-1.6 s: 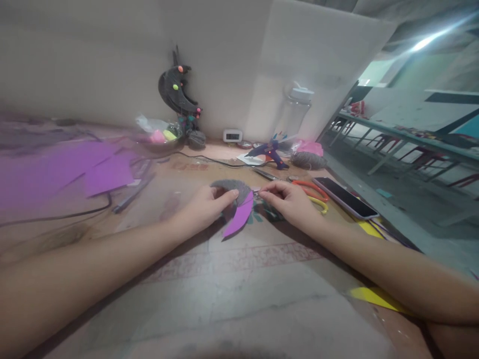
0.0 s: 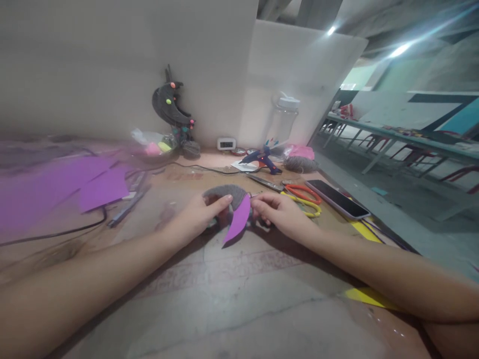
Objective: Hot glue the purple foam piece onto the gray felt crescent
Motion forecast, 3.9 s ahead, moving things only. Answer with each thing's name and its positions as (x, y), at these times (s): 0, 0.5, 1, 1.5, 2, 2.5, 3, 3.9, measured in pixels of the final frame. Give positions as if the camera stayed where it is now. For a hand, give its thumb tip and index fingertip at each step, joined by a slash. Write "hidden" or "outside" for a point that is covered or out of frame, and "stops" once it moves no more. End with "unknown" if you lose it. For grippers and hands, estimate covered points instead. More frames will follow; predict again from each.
gray felt crescent: (234, 191) (236, 198) (237, 202) (235, 197) (236, 198) (234, 196) (236, 199) (232, 193)
purple foam piece: (239, 220) (241, 229) (242, 233) (242, 226) (231, 226) (230, 224) (231, 228) (228, 215)
left hand: (233, 198)/(225, 213) (238, 205)/(235, 210) (239, 209)/(239, 211) (237, 204)/(232, 212) (235, 199)/(226, 216) (233, 197)/(223, 213) (236, 201)/(226, 217) (230, 192)/(226, 205)
right hand: (253, 201)/(252, 211) (247, 209)/(249, 215) (247, 208)/(253, 219) (258, 197)/(254, 192) (253, 204)/(251, 213) (250, 207)/(249, 205) (251, 204)/(250, 206) (242, 212)/(244, 216)

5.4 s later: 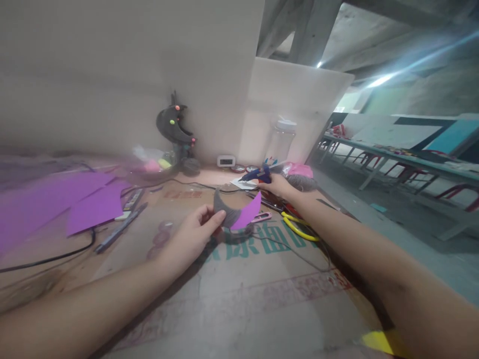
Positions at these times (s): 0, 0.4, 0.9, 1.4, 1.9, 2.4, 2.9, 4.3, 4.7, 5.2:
purple foam piece: (249, 213) (247, 213) (242, 205) (241, 208) (241, 208) (241, 210) stops
blue hot glue gun: (259, 175) (274, 169) (284, 224) (277, 233) (277, 233) (276, 233) (277, 234) (279, 224) (279, 221) (279, 220)
right hand: (259, 184)/(262, 182) (268, 179)/(268, 182) (271, 236)/(275, 235) (265, 242)/(270, 241) (266, 242)/(269, 242) (264, 243)/(272, 244) (264, 242)/(273, 243) (269, 232)/(270, 232) (270, 230)/(271, 230) (271, 228)/(273, 228)

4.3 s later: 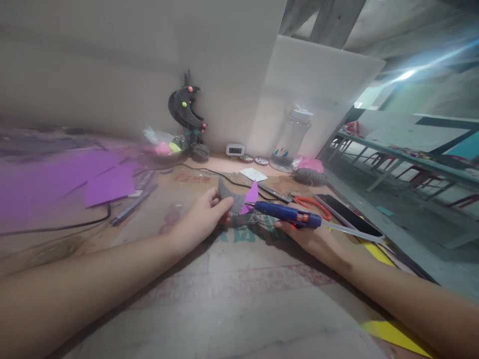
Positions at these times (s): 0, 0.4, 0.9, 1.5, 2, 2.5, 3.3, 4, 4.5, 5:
purple foam piece: (251, 196) (251, 196) (251, 199) (255, 201) (254, 199) (257, 201) stops
blue hot glue gun: (287, 213) (288, 210) (288, 209) (295, 205) (296, 206) (305, 188) (270, 158) (256, 156) stops
right hand: (277, 220)/(278, 221) (279, 218)/(279, 218) (280, 217)/(282, 217) (282, 213)/(281, 210) (286, 211)/(283, 213) (296, 193)/(287, 208) (267, 163)/(268, 163) (251, 164)/(254, 167) (250, 165)/(252, 168) (252, 165)/(256, 167)

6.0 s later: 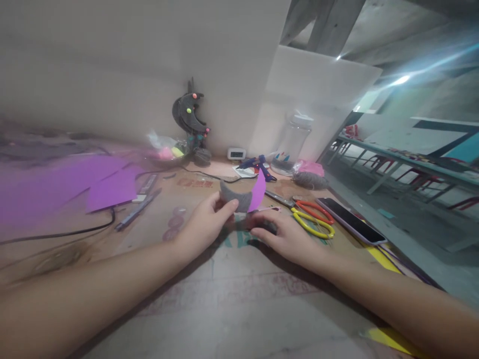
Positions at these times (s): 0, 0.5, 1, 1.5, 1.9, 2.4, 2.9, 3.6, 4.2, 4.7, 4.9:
gray felt crescent: (239, 199) (247, 216) (249, 219) (250, 221) (250, 220) (251, 219) (254, 216) (254, 212) (245, 223) stops
purple foam piece: (257, 192) (258, 214) (259, 222) (259, 227) (262, 230) (264, 226) (269, 221) (266, 226) (252, 240) (256, 242) (258, 240)
left hand: (239, 202)/(237, 207) (246, 216)/(247, 211) (254, 233)/(252, 217) (257, 232)/(253, 219) (257, 235)/(255, 222) (256, 231)/(253, 219) (253, 231)/(251, 221) (250, 218)/(250, 195) (248, 212)/(253, 212) stops
right hand: (254, 227)/(249, 227) (259, 230)/(257, 237) (260, 229)/(254, 234) (261, 227)/(256, 232) (264, 222)/(258, 227) (269, 220)/(265, 222) (272, 217)/(263, 206) (269, 218)/(271, 223) (260, 230)/(258, 235) (260, 226)/(259, 229) (263, 216)/(260, 218)

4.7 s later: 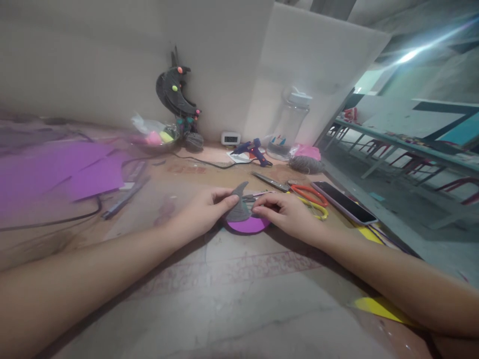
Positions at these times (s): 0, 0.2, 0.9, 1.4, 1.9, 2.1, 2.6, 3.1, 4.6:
gray felt crescent: (239, 208) (238, 207) (236, 200) (247, 189) (247, 192) (247, 192) (247, 192) (248, 191) (245, 194)
purple foam piece: (250, 225) (252, 223) (259, 199) (266, 189) (267, 195) stops
left hand: (243, 198)/(250, 197) (242, 195)/(247, 198) (236, 188)/(233, 178) (238, 204)/(242, 193) (238, 207)/(243, 199) (238, 206)/(242, 199) (237, 207)/(243, 200) (237, 203)/(245, 191) (241, 202)/(243, 192)
right hand: (254, 209)/(253, 213) (257, 200)/(255, 202) (253, 204)/(260, 219) (262, 193)/(263, 206) (256, 202)/(260, 219) (255, 204)/(260, 220) (255, 204)/(256, 217) (258, 200)/(261, 216) (255, 203)/(258, 220)

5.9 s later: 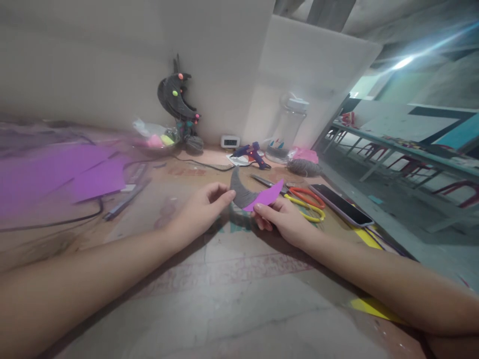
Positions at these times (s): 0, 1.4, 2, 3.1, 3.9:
purple foam piece: (266, 197) (263, 202) (262, 203) (265, 202) (229, 218)
right hand: (253, 204)/(259, 221) (258, 197)/(259, 205) (258, 197)/(262, 210) (255, 204)/(255, 203) (246, 216)/(244, 210)

